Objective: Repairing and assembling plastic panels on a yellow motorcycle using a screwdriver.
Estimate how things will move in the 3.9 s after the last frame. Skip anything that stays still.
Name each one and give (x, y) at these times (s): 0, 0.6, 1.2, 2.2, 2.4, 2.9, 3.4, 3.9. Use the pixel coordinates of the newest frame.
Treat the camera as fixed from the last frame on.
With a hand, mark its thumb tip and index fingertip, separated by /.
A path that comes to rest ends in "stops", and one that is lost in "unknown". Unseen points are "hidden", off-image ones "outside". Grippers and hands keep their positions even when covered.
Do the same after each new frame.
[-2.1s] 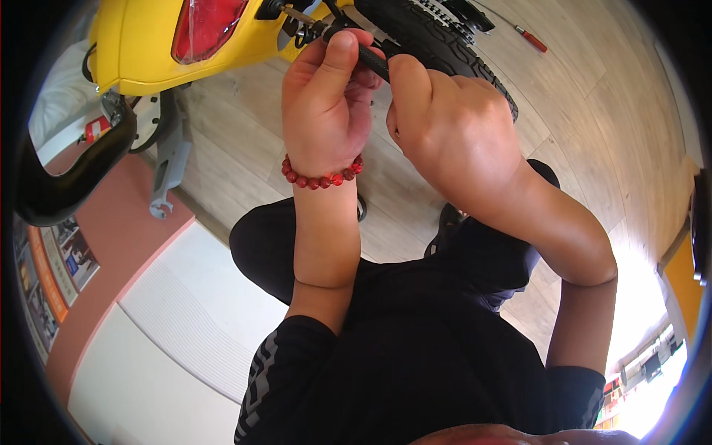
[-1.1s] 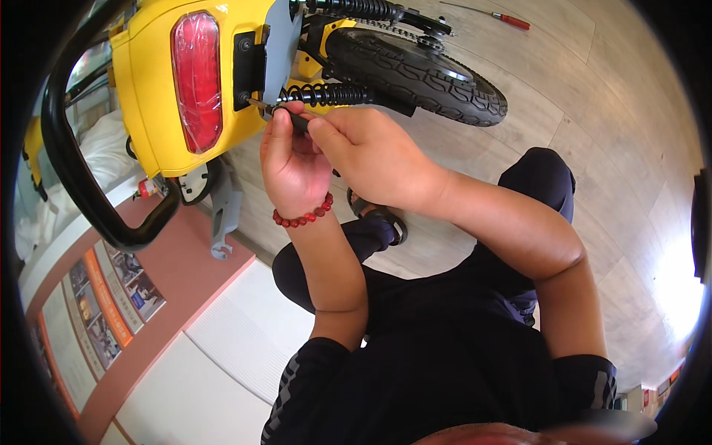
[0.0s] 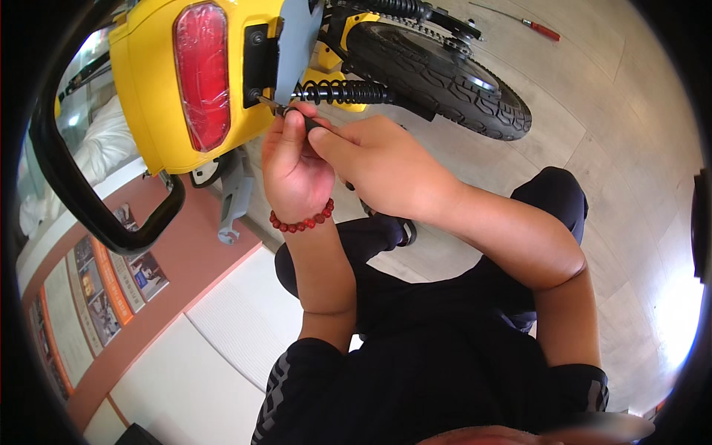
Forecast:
black-handled screwdriver: (305, 121) (323, 181) (324, 185) (367, 182) (359, 176) (350, 170) (358, 196) (495, 258)
left hand: (285, 117)/(305, 109) (329, 182)/(339, 186) (332, 173)/(339, 178) (358, 179)/(372, 165) (320, 161)/(339, 148) (304, 150)/(329, 143) (335, 149)/(354, 155) (426, 285)/(430, 282)
right hand: (314, 140)/(345, 174) (282, 56)/(316, 74) (285, 41)/(308, 73) (383, 221)/(383, 227) (378, 207)/(386, 213) (372, 202)/(376, 208) (346, 239)/(352, 252) (465, 272)/(469, 285)

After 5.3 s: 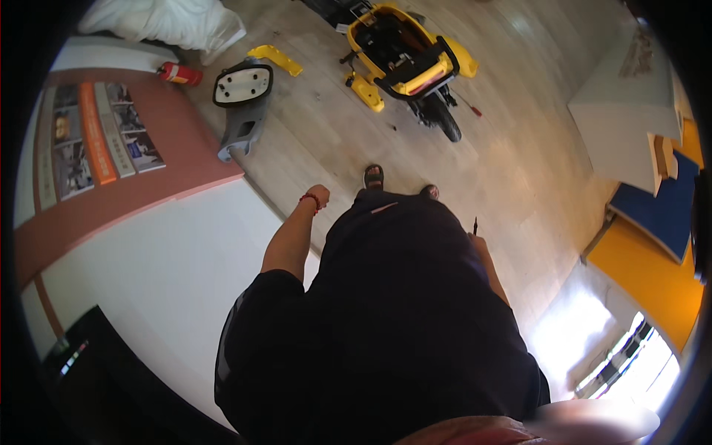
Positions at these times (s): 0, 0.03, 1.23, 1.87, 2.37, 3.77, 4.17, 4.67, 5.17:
black-handled screwdriver: (475, 231) (476, 236) (517, 252) (500, 266) (557, 216) hidden (591, 66) (579, 32) (560, 18)
left hand: (329, 190)/(326, 197) (329, 191)/(326, 198) (398, 188)/(394, 193) (420, 175)/(414, 178) (454, 137)/(447, 140) (508, 118)/(507, 119) (510, 103)/(506, 106) (537, 101)/(539, 103) (545, 103)/(542, 107)
right hand: (468, 232)/(466, 240) (467, 236)/(466, 244) (511, 252)/(508, 259) (495, 267)/(491, 272) (552, 217)/(548, 222) (597, 105)/(599, 112) (590, 70)/(593, 76) (578, 37)/(582, 42) (561, 23)/(566, 28)

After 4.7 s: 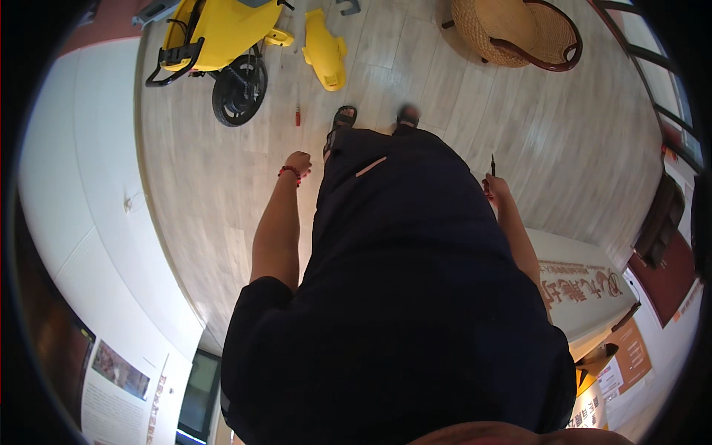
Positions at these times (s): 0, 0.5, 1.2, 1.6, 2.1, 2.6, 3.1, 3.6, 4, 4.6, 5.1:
black-handled screwdriver: (493, 171) (487, 134) (479, 137) (477, 144) (476, 140) (472, 149) (474, 153) (474, 150) (482, 153) (488, 142) (485, 139)
left hand: (307, 159)/(309, 163) (314, 169)/(315, 170) (308, 166)/(313, 171) (308, 155)/(310, 158) (306, 166)/(308, 169) (307, 168)/(310, 172) (312, 149)/(312, 151) (309, 158)/(311, 163) (315, 156)/(319, 162) outside outside
right hand: (484, 172)/(481, 182) (480, 139)/(479, 150) (472, 142)/(471, 152) (471, 147)/(469, 157) (469, 143)/(468, 154) (466, 155)/(464, 164) (467, 156)/(465, 166) (467, 154)/(465, 164) (475, 157)/(473, 166) (481, 146)/(481, 156) (479, 144)/(479, 153)

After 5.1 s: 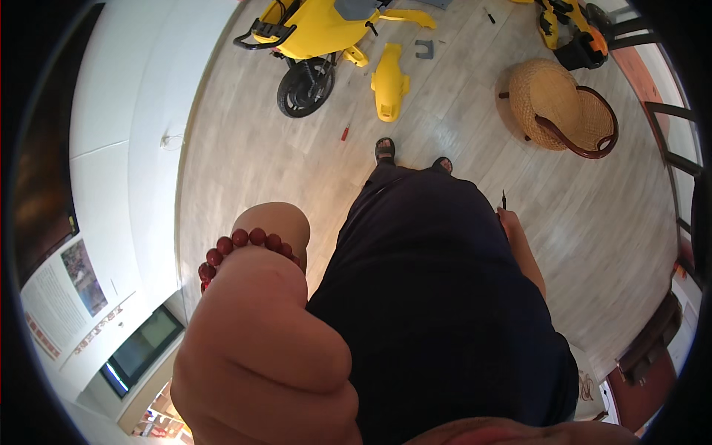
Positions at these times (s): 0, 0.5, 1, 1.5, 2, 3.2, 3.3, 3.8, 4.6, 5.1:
black-handled screwdriver: (504, 205) (502, 201) (499, 203) (498, 210) (504, 202) (516, 213) (519, 197) (527, 169) (549, 50) outside
left hand: outside outside/(281, 406) (377, 155)/(373, 134) (328, 167)/(329, 163) (346, 192)/(344, 199) (362, 173)/(361, 181) (353, 180)/(351, 187) (390, 76)/(390, 80) (419, 63)/(418, 67) outside
right hand: (497, 207)/(495, 216) (496, 203)/(493, 214) (491, 207)/(489, 215) (491, 212)/(489, 222) (498, 204)/(495, 213) (509, 215)/(505, 224) (513, 201)/(508, 211) (522, 170)/(517, 180) (545, 50)/(548, 65) (529, 2)/(518, 4)

